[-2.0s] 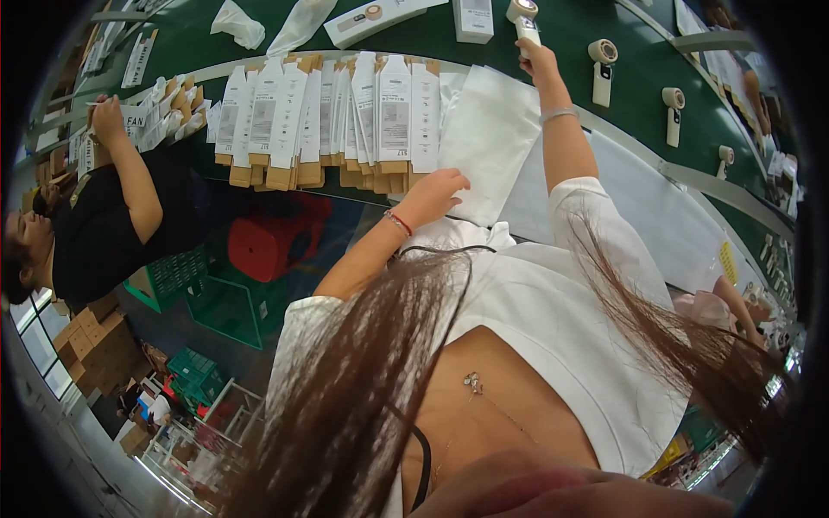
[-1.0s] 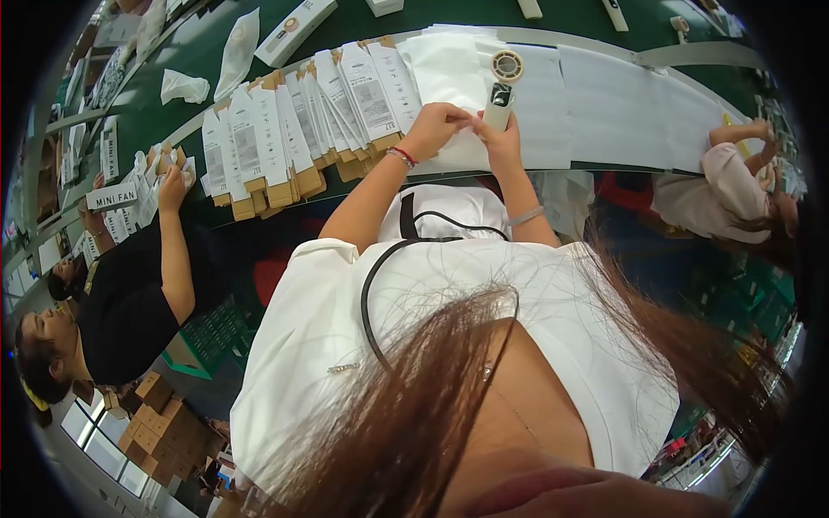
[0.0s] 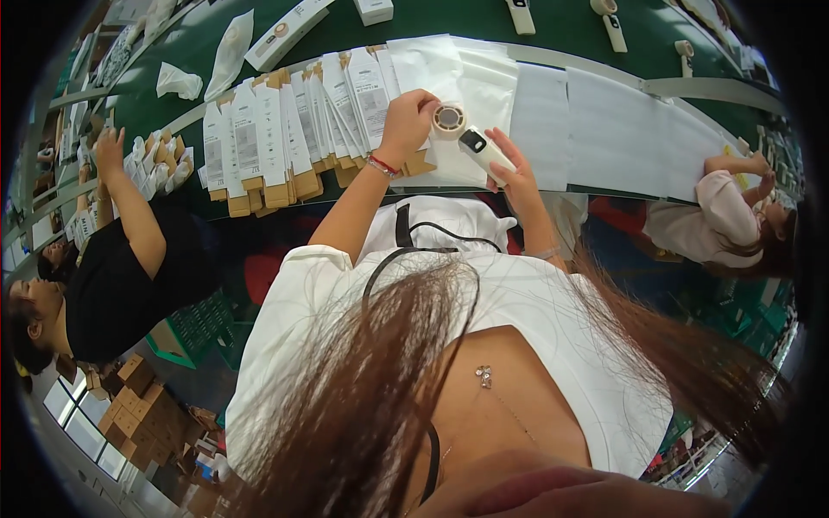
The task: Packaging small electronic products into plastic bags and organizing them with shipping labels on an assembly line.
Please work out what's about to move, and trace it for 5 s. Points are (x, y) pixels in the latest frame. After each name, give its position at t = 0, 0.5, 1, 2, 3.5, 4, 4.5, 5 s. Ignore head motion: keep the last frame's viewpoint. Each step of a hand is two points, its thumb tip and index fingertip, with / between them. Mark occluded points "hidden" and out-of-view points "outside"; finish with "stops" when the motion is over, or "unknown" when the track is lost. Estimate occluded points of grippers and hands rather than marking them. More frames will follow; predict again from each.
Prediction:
cream handheld mini fan: (473, 140) (481, 119) hidden hidden hidden hidden hidden hidden
cream handheld mini fan: (521, 13) (521, 13) (521, 13) (528, 73) (497, 130) (479, 140) hidden hidden
translucent white plastic bag: (430, 78) (453, 71) (466, 67) (355, 6) stops
translucent white plastic bag: hidden hidden hidden (464, 104) (461, 93) (462, 90) (469, 92) (449, 2)
left hand: (435, 109)/(437, 107) (469, 132)/(470, 131) (492, 125)/(498, 123) (461, 139)/(462, 138) (460, 117)/(462, 119) (450, 120)/(453, 114) (515, 162)/(519, 164) (476, 173)/(486, 160)
right hand: (489, 169)/(487, 137) (518, 146)/(501, 109) (480, 109)/(461, 91) (498, 117)/(500, 106) (498, 160)/(510, 144) (492, 181)/(494, 145) (487, 144)/(490, 100) (476, 26)/(454, 12)

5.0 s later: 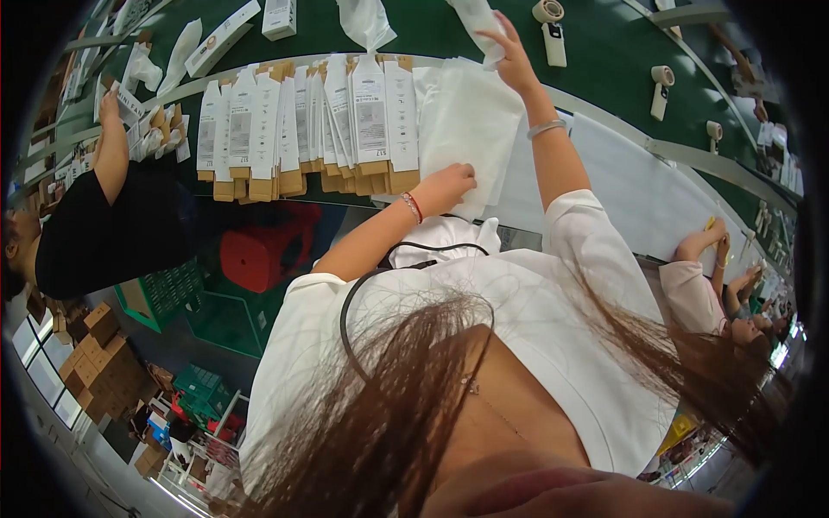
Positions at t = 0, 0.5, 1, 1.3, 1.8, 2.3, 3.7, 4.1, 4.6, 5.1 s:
cream handheld mini fan: (552, 31) (549, 32) (485, 183) (477, 183) (499, 149) (528, 150) hidden hidden hidden hidden
cream handheld mini fan: (661, 92) (661, 92) (661, 92) (661, 92) (661, 92) (661, 92) (661, 92) (661, 92) (661, 92) (591, 47)
translucent white plastic bag: (477, 26) (393, 35) stops
translucent white plastic bag: (469, 136) (476, 135) (479, 111) (476, 114) (469, 121) (476, 127) (454, 181) (510, 164) (453, 35) (453, 35)
translucent white plastic bag: hidden hidden hidden hidden hidden hidden hidden (430, 108) (436, 95) (449, 94)
left hand: (462, 199)/(475, 188) (464, 195)/(461, 193) (465, 161)/(467, 157) (456, 152)/(462, 149) (460, 158)/(463, 158) (455, 166)/(456, 162) (503, 231)/(506, 234) (404, 135)/(392, 139) (393, 126)/(390, 126) (447, 156)/(452, 151)
right hand: (498, 52)/(480, 33) (545, 65)/(543, 60) (469, 208)/(478, 196) (474, 204)/(487, 192) (464, 168)/(483, 159) (491, 167)/(507, 161) (483, 212)/(491, 181) (522, 166)/(516, 153) (552, 48)/(557, 28) (576, 57)/(582, 61)

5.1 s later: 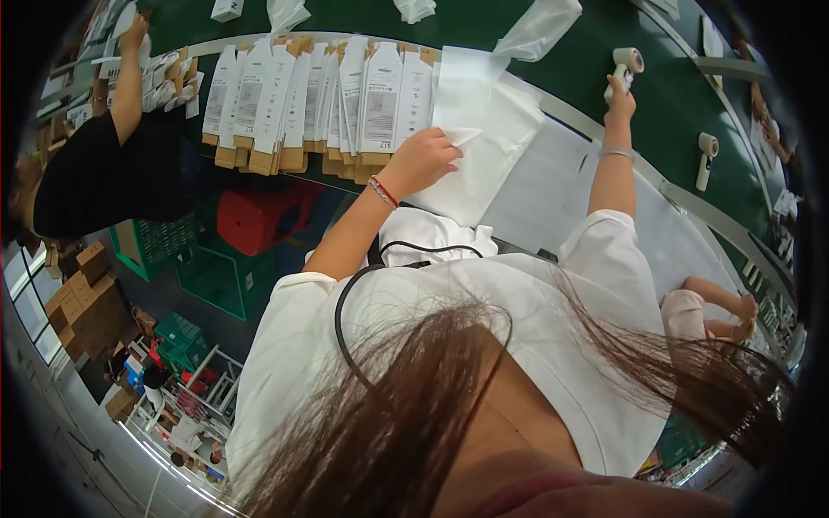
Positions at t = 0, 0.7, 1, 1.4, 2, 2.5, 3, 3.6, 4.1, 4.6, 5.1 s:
cream handheld mini fan: (623, 74) (511, 167) (484, 181) (438, 212) (443, 210) (453, 210) hidden hidden hidden hidden hidden
translucent white plastic bag: (464, 97) (464, 145) (437, 148) (428, 147) (353, 193) (357, 193) (487, 85) (439, 44) stops
white mini fan carton: hidden hidden hidden hidden hidden hidden (407, 120) (407, 116) (403, 136) (342, 162) (380, 167)
left hand: (452, 159)/(458, 155) (456, 156)/(466, 155) (444, 139)/(451, 131) (445, 140)/(451, 137) (446, 189)/(448, 190) (494, 180)/(495, 182) (396, 116)/(382, 104) (384, 121)/(371, 119) (399, 158)/(401, 142) (303, 127)/(322, 102) (348, 136)/(358, 111)
right hand: (605, 78)/(611, 83) (483, 156)/(499, 148) (478, 161)/(497, 148) (468, 205)/(485, 173) (493, 215)/(513, 169) (485, 194)/(501, 136) (528, 104)/(521, 75) (416, 142)/(416, 112) (399, 122)/(417, 88) (362, 196)/(341, 131) (371, 194)/(396, 113)

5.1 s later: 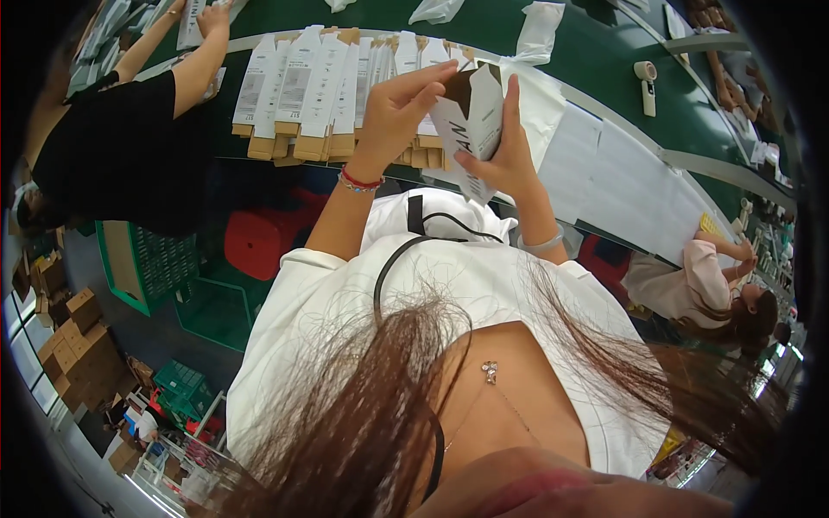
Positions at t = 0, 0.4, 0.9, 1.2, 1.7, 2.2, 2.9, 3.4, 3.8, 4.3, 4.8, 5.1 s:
cream handheld mini fan: (646, 87) (646, 87) (646, 87) (646, 87) (646, 87) (627, 67) (577, 141) (556, 155) (516, 181) (523, 175) hidden hidden
translucent white plastic bag: hidden hidden hidden hidden hidden (528, 120) (531, 111) (540, 121) (538, 119) (500, 135) (500, 113) (553, 88)
white mini fan carton: (469, 129) (471, 100) (497, 114) (518, 104) (530, 99) (486, 38) stops
left hand: (446, 97)/(448, 78) (459, 72)/(462, 60) (499, 84)/(509, 65) (513, 94)/(524, 73) (534, 82)/(540, 61) (481, 188)/(490, 181) (500, 156)/(500, 156) (500, 137)/(500, 135) (505, 133)/(506, 138) (515, 174)/(516, 174) (546, 145)/(547, 149) (558, 162)/(559, 165)
right hand: (458, 157)/(483, 82) (462, 138)/(468, 85) (489, 131)/(511, 78) (506, 128)/(531, 74) (526, 125)/(542, 71) (590, 65)/(608, 45) (543, 161)/(551, 153) (520, 167)/(536, 163) (508, 207)/(518, 184) (517, 194)/(530, 157) (528, 183)/(522, 143) (535, 151)/(530, 112)

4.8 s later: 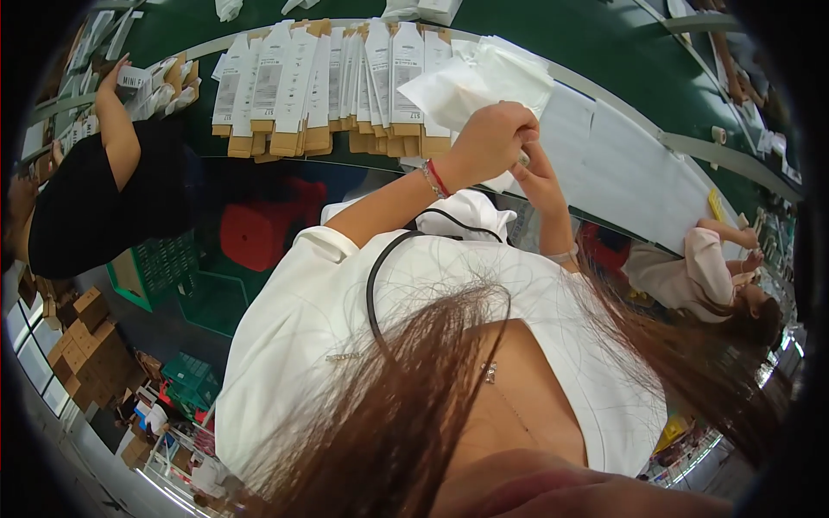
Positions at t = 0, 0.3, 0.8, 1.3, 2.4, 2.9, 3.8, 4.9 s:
translucent white plastic bag: (453, 98) (509, 65) (534, 11) outside stops
white mini fan carton: hidden hidden (436, 91) (431, 72) (385, 87) (413, 77) (477, 98) (513, 73)
left hand: (524, 129)/(525, 133) (538, 147)/(538, 151) (412, 101)/(391, 85) (431, 105)/(419, 91) (342, 87)/(349, 64) (384, 64)/(390, 42) (470, 85)/(495, 64) (510, 73)/(502, 35)
right hand: (509, 169)/(503, 127) (515, 136)/(509, 94) (531, 59)/(525, 33) (439, 71)/(445, 59) (390, 146)/(401, 46) (417, 126)/(405, 76) (452, 138)/(469, 80) (485, 111)/(510, 53)

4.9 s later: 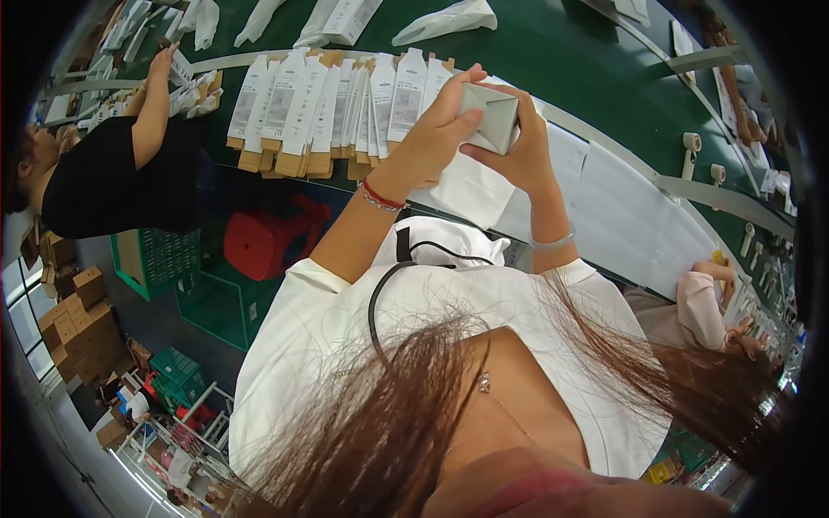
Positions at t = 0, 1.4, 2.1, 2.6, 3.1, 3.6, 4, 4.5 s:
white mini fan carton: (487, 117) (439, 1) stops
white mini fan carton: hidden (400, 124) (388, 152) (404, 122) (427, 127) (460, 140) (494, 133) (546, 82)
left hand: (484, 117)/(482, 80) (363, 105)/(387, 94) (351, 136)/(366, 117) (379, 110)/(382, 88) (417, 103)/(433, 79) (452, 129)/(452, 110) (486, 128)/(497, 104) (473, 169)/(478, 159)
right hand: (462, 152)/(487, 97) (402, 180)/(404, 107) (393, 180)/(403, 105) (399, 164)/(391, 110) (422, 155)/(436, 105) (442, 170)/(476, 111) (473, 165)/(498, 108) (521, 102)/(526, 56)

